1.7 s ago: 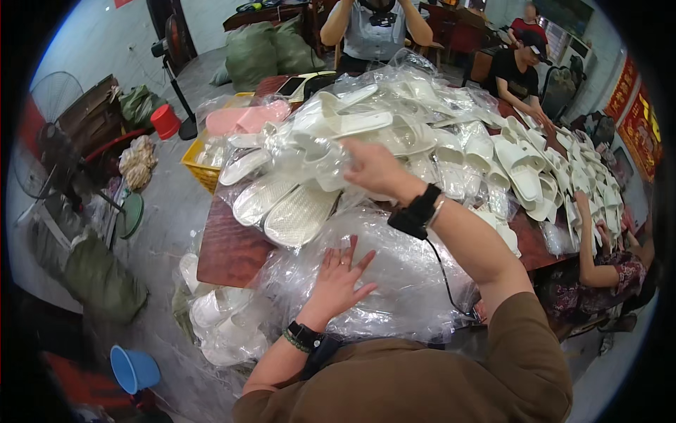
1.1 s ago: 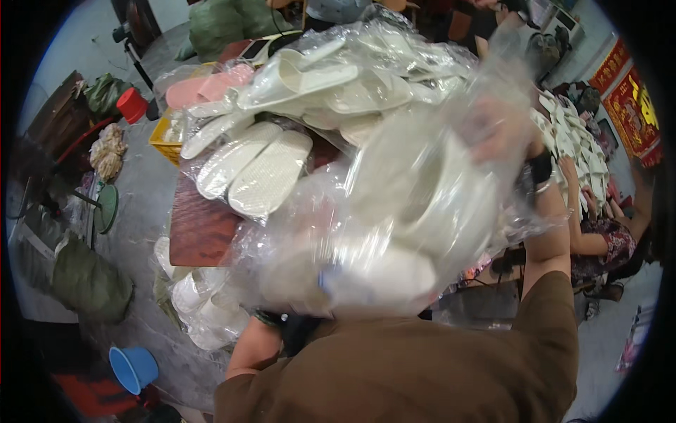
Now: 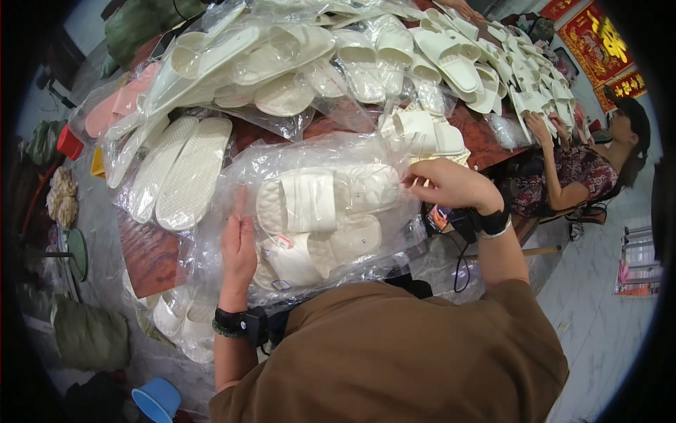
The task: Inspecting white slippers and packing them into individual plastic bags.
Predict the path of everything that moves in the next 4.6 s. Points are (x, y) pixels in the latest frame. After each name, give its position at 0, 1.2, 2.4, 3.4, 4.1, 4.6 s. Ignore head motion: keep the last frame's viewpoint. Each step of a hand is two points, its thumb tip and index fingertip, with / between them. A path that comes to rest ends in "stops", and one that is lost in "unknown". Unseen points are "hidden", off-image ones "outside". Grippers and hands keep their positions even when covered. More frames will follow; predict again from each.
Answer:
pair of white slippers: (322, 225) (303, 226) (477, 133) (321, 212) (322, 200) (319, 195)
clear plastic bag: (333, 220) (307, 225) (318, 217) stops
left hand: (245, 219)/(241, 191) (254, 231)/(215, 189) (292, 274)/(282, 196) (294, 267)/(279, 195) (323, 244)/(293, 184) unknown
right hand: (408, 195)/(404, 180) (320, 252)/(292, 209) (487, 135)/(488, 112) (334, 220)/(310, 194) (340, 222)/(308, 190) (346, 217)/(320, 192)

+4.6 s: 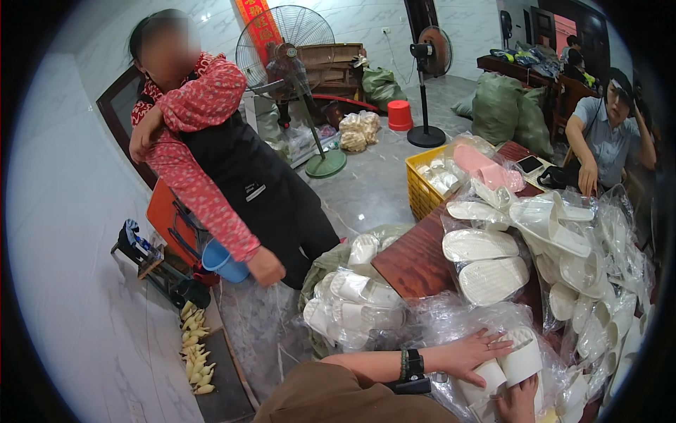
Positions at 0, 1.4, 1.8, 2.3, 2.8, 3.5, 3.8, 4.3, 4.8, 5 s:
pair of white slippers: (507, 370) (523, 384) stops
right hand: (497, 397)/(511, 370) (506, 421)/(512, 416) outside outside outside (523, 408)/(521, 413) (519, 406)/(517, 412) (518, 410)/(520, 413) (530, 399)/(530, 407) (523, 406)/(527, 412)

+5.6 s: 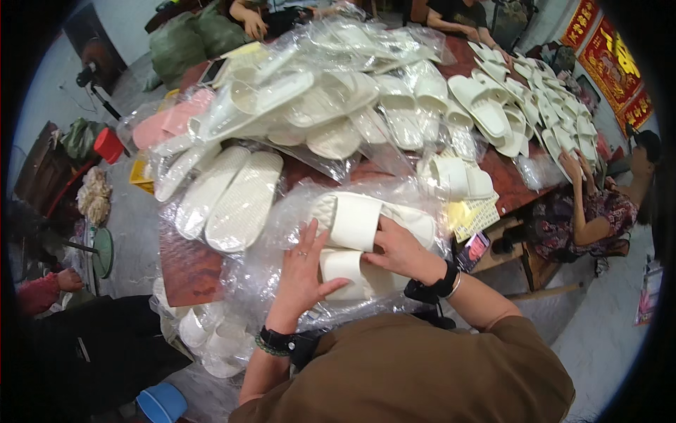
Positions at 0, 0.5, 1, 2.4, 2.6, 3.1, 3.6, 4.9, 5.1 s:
pair of white slippers: (364, 245) (448, 151) (471, 98) (478, 98) stops
pair of white slippers: (264, 97) (264, 97) (264, 97) (264, 97) (245, 98) (244, 98) (234, 83) (366, 246) (370, 240)
clear plastic bag: (264, 97) (264, 97) (264, 97) (264, 97) (245, 98) (244, 98) (237, 81) (375, 247) (378, 242)
left hand: (349, 280)/(324, 231) (336, 267)/(319, 226) (341, 258)/(326, 220) (346, 257)/(330, 220) (345, 258)/(329, 220) (346, 259)/(330, 221) (346, 261)/(331, 222) (325, 269)/(314, 230) (330, 266)/(324, 234)
right hand: (367, 259)/(358, 237) (476, 161)/(470, 152) (485, 117)/(487, 103) (279, 122)/(258, 88) (259, 125)/(240, 84) (246, 124)/(249, 99) (255, 73)/(266, 64) (374, 305)/(370, 289) (403, 285)/(402, 270)

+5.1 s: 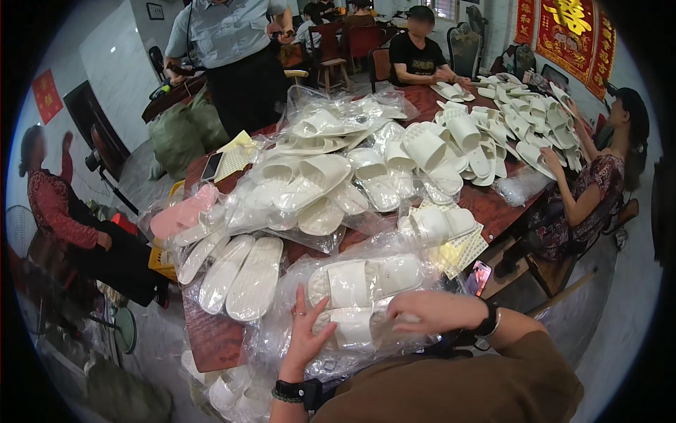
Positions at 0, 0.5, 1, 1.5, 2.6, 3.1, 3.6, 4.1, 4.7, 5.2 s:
pair of white slippers: (364, 299) (370, 302) (373, 304) (375, 305) (343, 310) (381, 302) (488, 196) (356, 309) hidden hidden
clear plastic bag: (372, 299) (374, 300) (384, 293) (379, 304) (353, 308) (368, 306) (361, 302) stops
right hand: (397, 331)/(395, 319) (434, 310)/(424, 292) (447, 293)/(446, 290) (448, 311)/(443, 316) (358, 324)/(333, 310) (408, 308)/(395, 299) (502, 213)/(490, 196) (365, 316)/(358, 303) (420, 255)/(413, 241) (396, 282)/(392, 274)

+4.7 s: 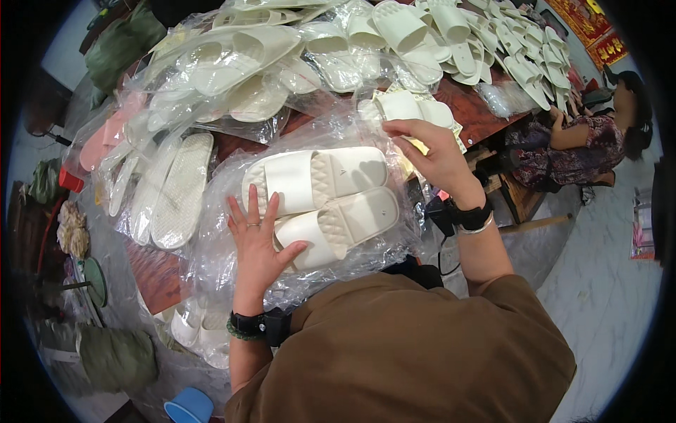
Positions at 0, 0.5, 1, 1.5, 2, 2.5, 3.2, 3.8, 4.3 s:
right hand: (393, 149)/(384, 129) (359, 180)/(354, 168) (352, 181)/(352, 174) (350, 173)/(352, 164) (346, 174)/(342, 163) (344, 173)/(342, 168) (381, 163)/(379, 158) (373, 168)/(364, 153) (374, 169)/(363, 150)

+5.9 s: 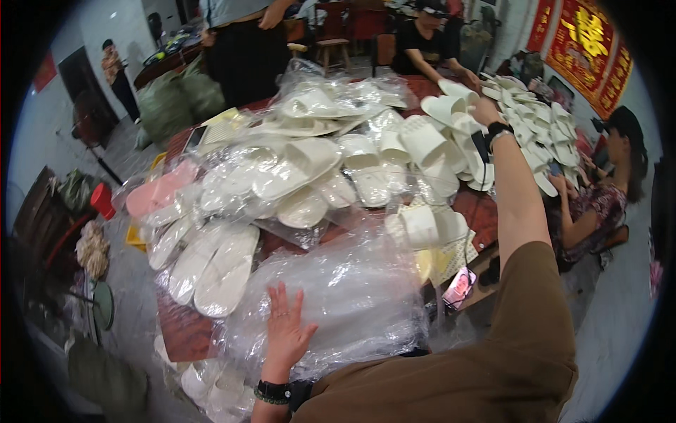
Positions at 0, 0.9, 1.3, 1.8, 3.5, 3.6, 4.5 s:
pair of white slippers: (456, 111) (424, 111) stops
bagged pair of white slippers: (275, 169) (275, 169) (275, 169) (263, 172) (364, 291) (364, 289) (355, 299)
right hand: (469, 110)/(471, 104) (386, 130)/(380, 112) (260, 219)/(234, 187) (249, 216)/(202, 184) (425, 275)/(410, 281) (424, 278)/(409, 284) (423, 282)/(432, 271)

